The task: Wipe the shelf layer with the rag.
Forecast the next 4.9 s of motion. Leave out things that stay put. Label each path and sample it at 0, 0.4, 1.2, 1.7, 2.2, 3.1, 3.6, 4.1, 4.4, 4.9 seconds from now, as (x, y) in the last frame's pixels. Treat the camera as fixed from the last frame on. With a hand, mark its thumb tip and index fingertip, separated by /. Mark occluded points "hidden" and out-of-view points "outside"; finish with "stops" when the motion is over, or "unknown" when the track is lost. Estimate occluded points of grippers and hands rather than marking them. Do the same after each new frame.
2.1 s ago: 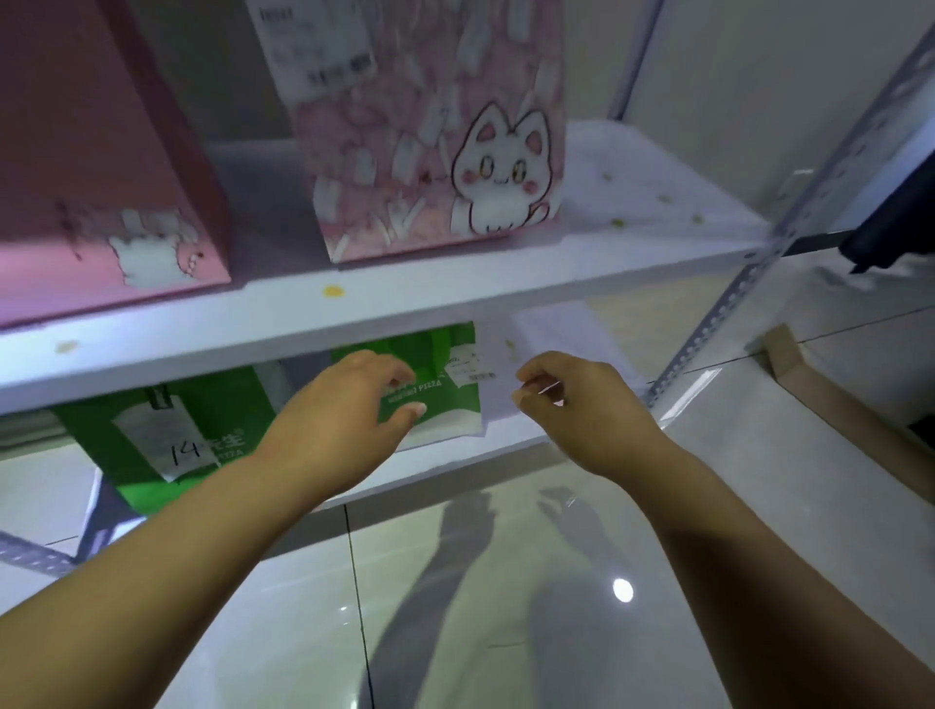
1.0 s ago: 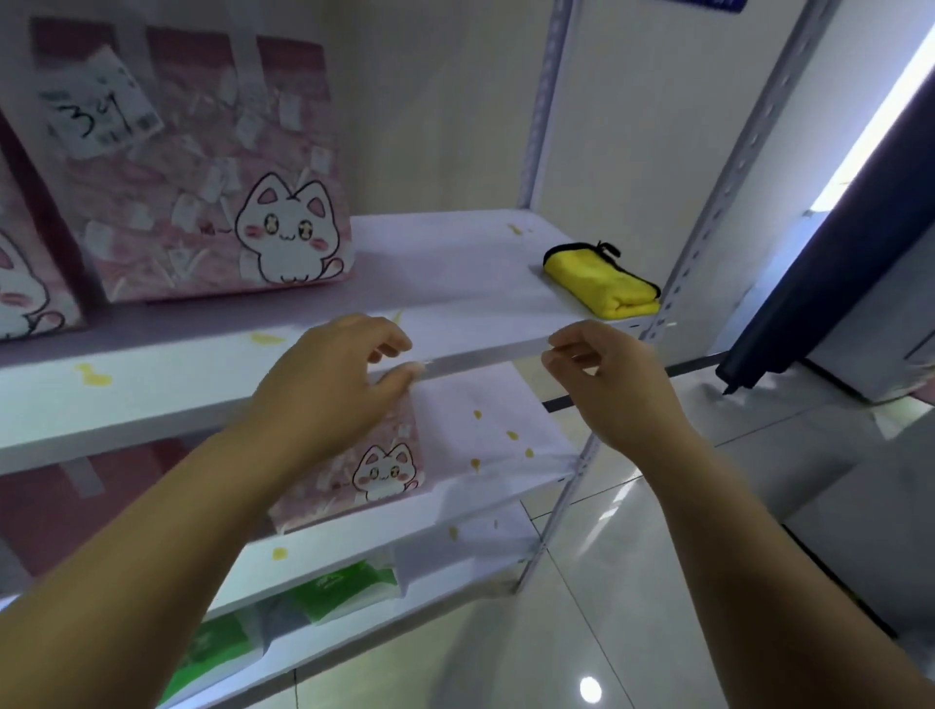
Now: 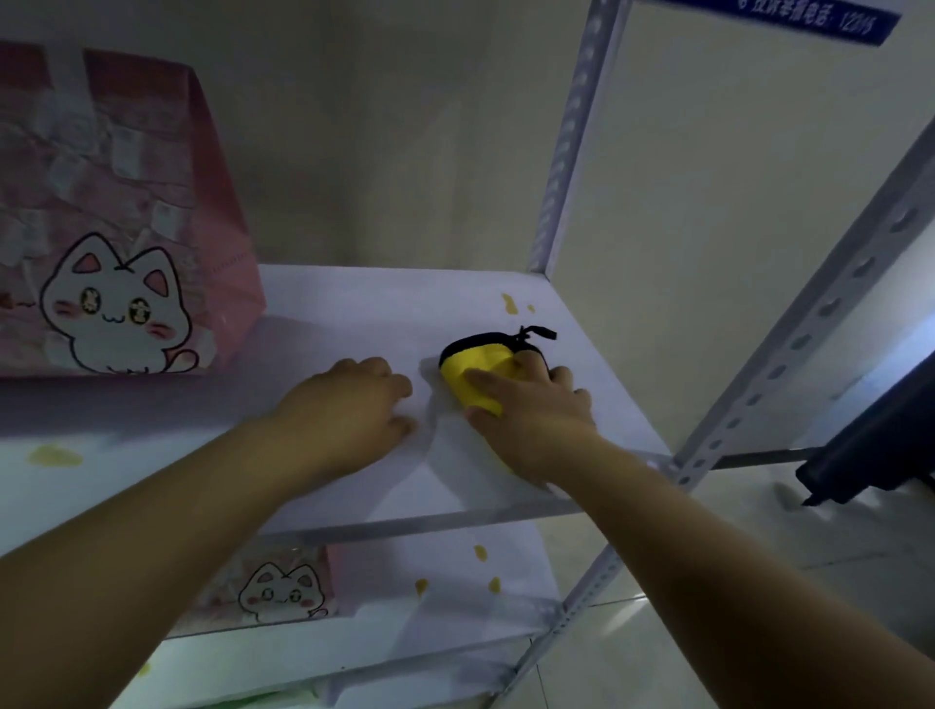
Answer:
yellow rag with black trim: (492, 380) (569, 324) (467, 288) (487, 309) (530, 397) (259, 458) (263, 464) (133, 500) outside (1, 512)
left hand: (415, 414)/(408, 387) (422, 356)/(409, 345) (422, 354)/(418, 337) (419, 357)/(419, 330) (389, 404)/(384, 372) outside outside/(1, 544) outside outside outside
right hand: (470, 402)/(467, 370) (551, 327)/(557, 313) (456, 301)/(443, 282) (481, 319)/(473, 303) (510, 394)/(521, 374) (232, 458)/(254, 418) (243, 479)/(266, 442) (62, 473)/(149, 432) outside/(8, 439) outside/(11, 439)

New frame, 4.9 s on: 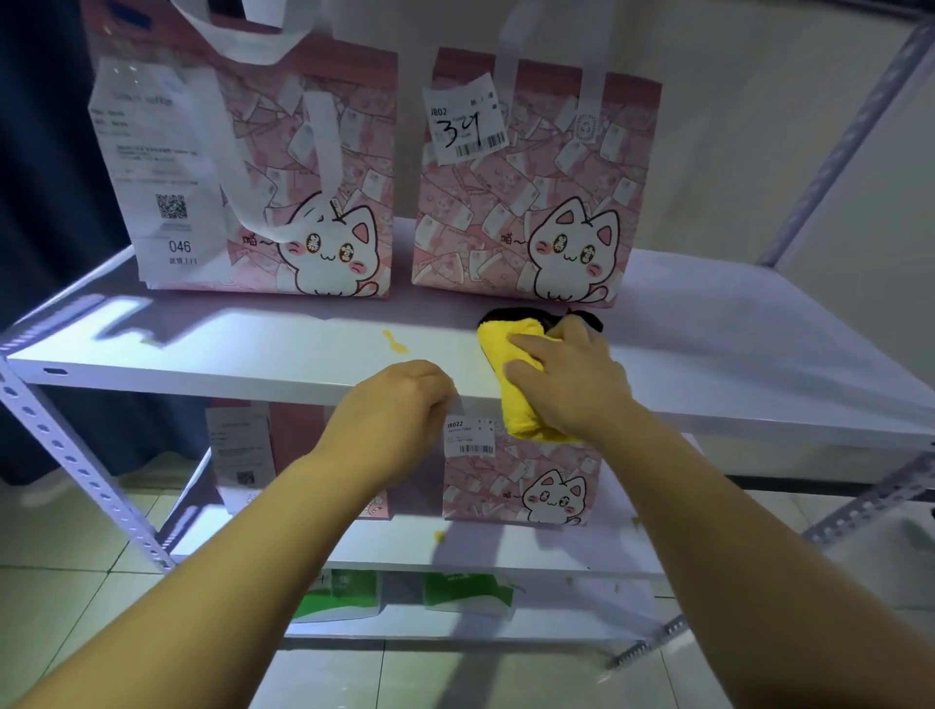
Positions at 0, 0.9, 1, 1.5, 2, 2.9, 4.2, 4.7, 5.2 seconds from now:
yellow rag with black trim: (526, 373) (457, 367) (437, 364) (408, 382) (227, 362) (116, 360) (388, 489) (665, 656) (744, 635)
left hand: (441, 395)/(449, 394) (331, 382)/(310, 372) (331, 382)/(311, 373) (305, 380)/(294, 379) (9, 357)/outside outside (260, 504)/(264, 464) (503, 638)/(498, 599) (623, 627)/(615, 598)
right hand: (511, 356)/(511, 329) (444, 350)/(430, 321) (418, 348)/(412, 321) (392, 369)/(376, 340) (196, 352)/(208, 323) (74, 357)/(106, 321) (379, 503)/(385, 448) (656, 658)/(645, 601) (737, 630)/(728, 588)

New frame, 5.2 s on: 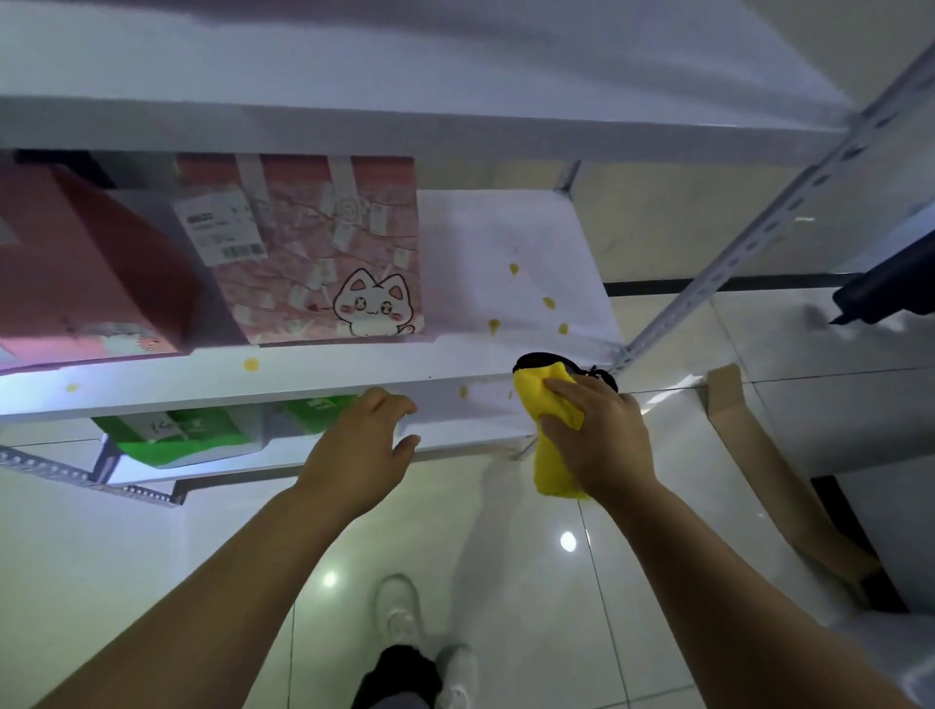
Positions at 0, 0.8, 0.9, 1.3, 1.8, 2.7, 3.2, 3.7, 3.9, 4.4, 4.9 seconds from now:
yellow rag with black trim: (554, 420) (494, 335) (492, 344) (579, 339) (535, 327) (496, 276) (496, 262) (518, 305) (543, 331) (561, 336) (561, 336)
left hand: (415, 430)/(414, 402) (440, 412)/(452, 391) (450, 402)/(455, 388) (462, 356)/(453, 354) (453, 377)/(448, 378) (473, 355)/(465, 352) (473, 358)/(466, 354) (478, 339)/(473, 329) (467, 348)/(470, 327) (440, 371)/(441, 361) (279, 343)/(232, 315)
right hand: (545, 415)/(547, 376) (483, 339)/(477, 316) (486, 349)/(477, 325) (571, 337)/(574, 315) (530, 329)/(519, 308) (487, 280)/(480, 255) (486, 269)/(483, 241) (510, 314)/(506, 287) (539, 336)/(534, 308) (470, 332)/(472, 305) (405, 290)/(417, 285)

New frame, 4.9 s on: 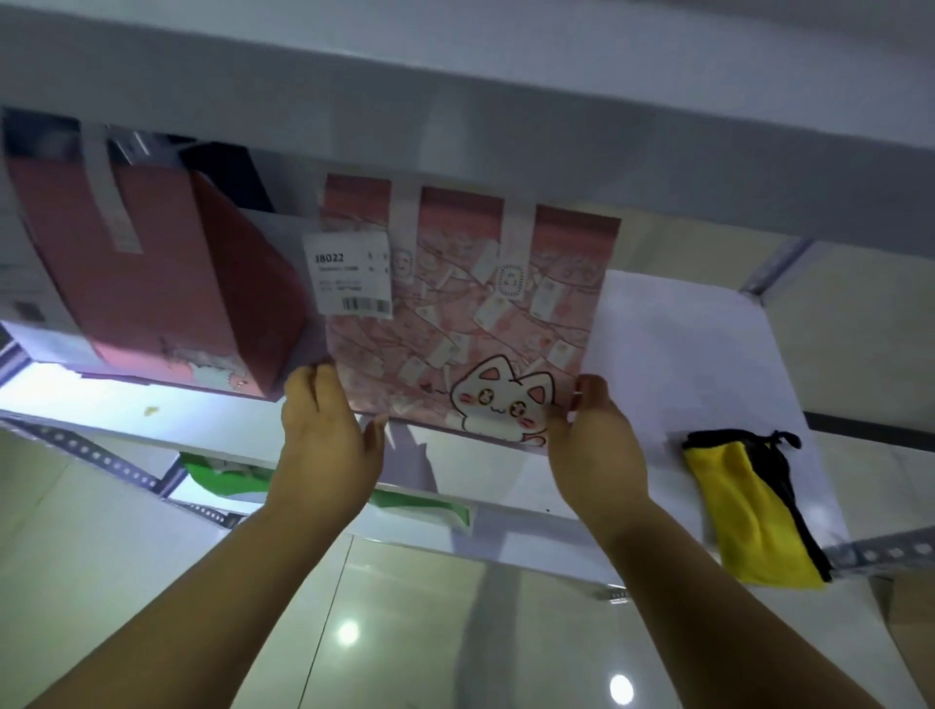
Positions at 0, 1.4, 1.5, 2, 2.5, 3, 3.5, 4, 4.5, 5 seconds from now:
yellow rag with black trim: (754, 509) (743, 482) (744, 484) (678, 518) (423, 485) (322, 462) (328, 453) (332, 421) (342, 418) (342, 418)
pink patterned cat takeout bag: (460, 314) (579, 286) stops
plain pink takeout bag with receipt: (146, 278) (146, 278) (146, 278) (146, 278) (146, 278) (146, 278) (146, 278) (146, 278) (76, 276) (142, 245)
left hand: (378, 426)/(334, 377) (541, 487)/(529, 435) (555, 506)/(547, 456) (540, 565)/(528, 511) (327, 535)/(306, 469) (261, 493)/(267, 433) (257, 488)/(271, 429) (242, 476)/(245, 436) (75, 402)/(18, 349) (110, 361)/(86, 327)
right hand: (550, 393)/(566, 387) (697, 499)/(733, 447) (696, 511)/(727, 454) (668, 536)/(654, 485) (418, 497)/(422, 441) (337, 481)/(322, 441) (344, 466)/(329, 429) (310, 423)/(324, 378) (193, 388)/(252, 335) (232, 360)/(294, 299)

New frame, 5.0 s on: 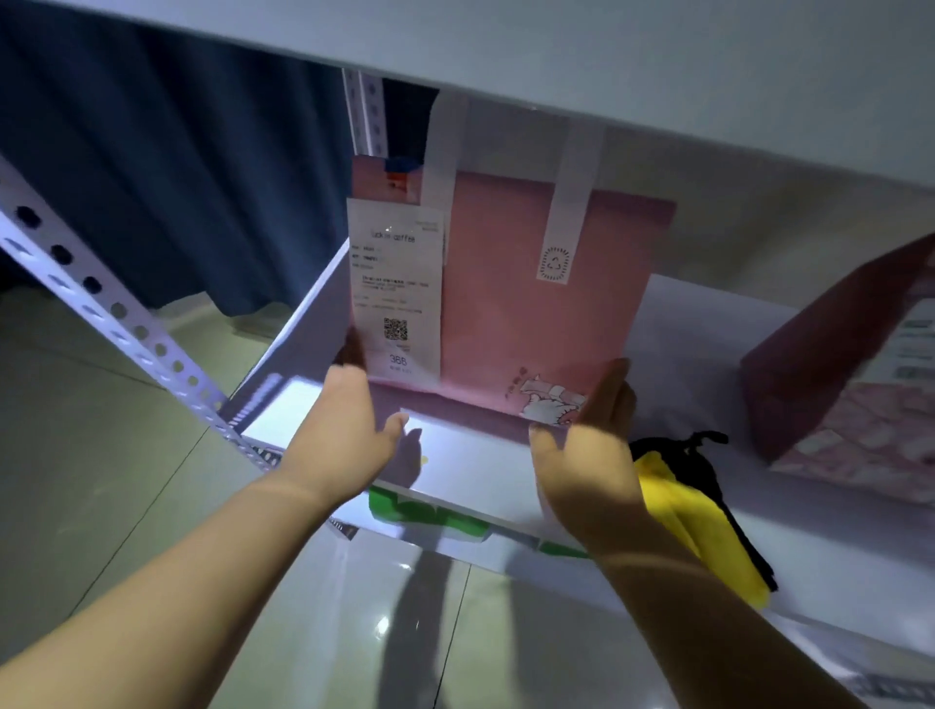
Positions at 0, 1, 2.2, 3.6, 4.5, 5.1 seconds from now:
yellow rag with black trim: (695, 512) (658, 523) (452, 469) outside (844, 708) (815, 606)
plain pink takeout bag with receipt: (497, 292) (553, 280) (553, 280) (553, 280) hidden hidden
left hand: (402, 408)/(371, 365) (458, 534)/(445, 471) (318, 498)/(337, 441) outside/(602, 662) (772, 690)/(754, 660) (717, 615)/(699, 579)
right hand: (536, 421)/(621, 359) (643, 551)/(662, 491) (445, 477)/(469, 440) outside/(770, 708) (833, 702)/(838, 665) (799, 597)/(824, 582)

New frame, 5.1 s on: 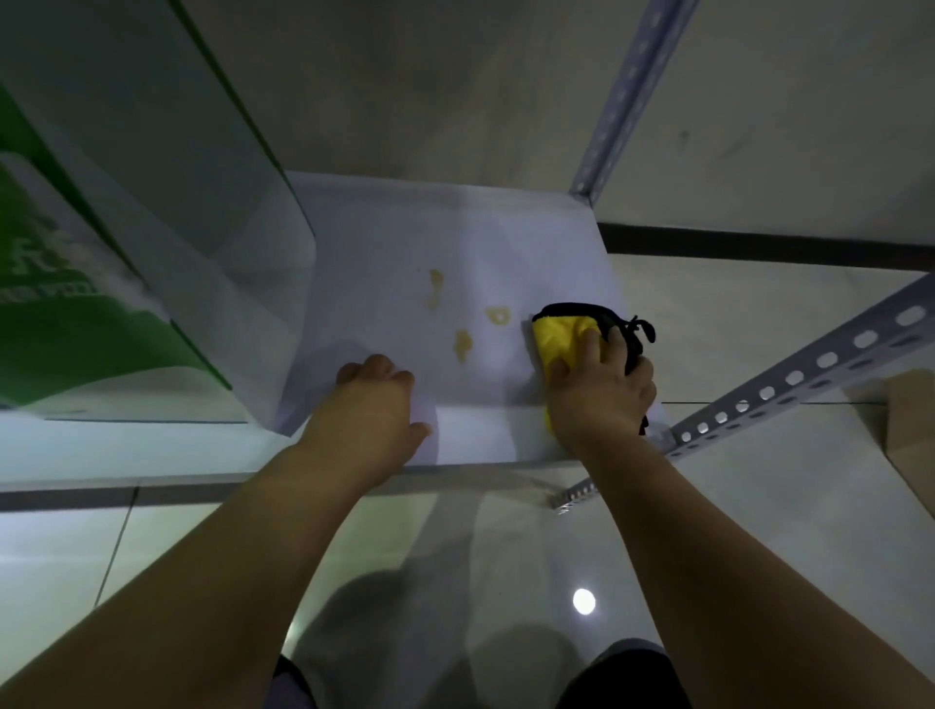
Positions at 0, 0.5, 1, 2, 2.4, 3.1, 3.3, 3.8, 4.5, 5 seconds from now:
yellow rag with black trim: (580, 358) (482, 377) (450, 361) (418, 337) (512, 375) (583, 411) (583, 411) (583, 411) (583, 411) (568, 388)
green Mister Pizza bag: (124, 249) (124, 249) (124, 249) (124, 249) (124, 249) (124, 249) (124, 249) (47, 221) (333, 160) (321, 165)
left hand: (429, 420)/(406, 379) (419, 433)/(394, 382) (422, 431)/(392, 376) (423, 432)/(397, 383) (421, 427)/(390, 383) (374, 445)/(363, 412) (240, 437)/(235, 431) (21, 400)/outside (290, 335)/(251, 269) (351, 396)/(323, 343)
right hand: (562, 357)/(595, 327) (480, 383)/(496, 332) (443, 370)/(430, 343) (418, 346)/(402, 322) (496, 378)/(488, 346) (413, 393)/(417, 356) (283, 396)/(290, 355) (281, 344)/(274, 330) (440, 318)/(448, 274) (528, 378)/(559, 330)

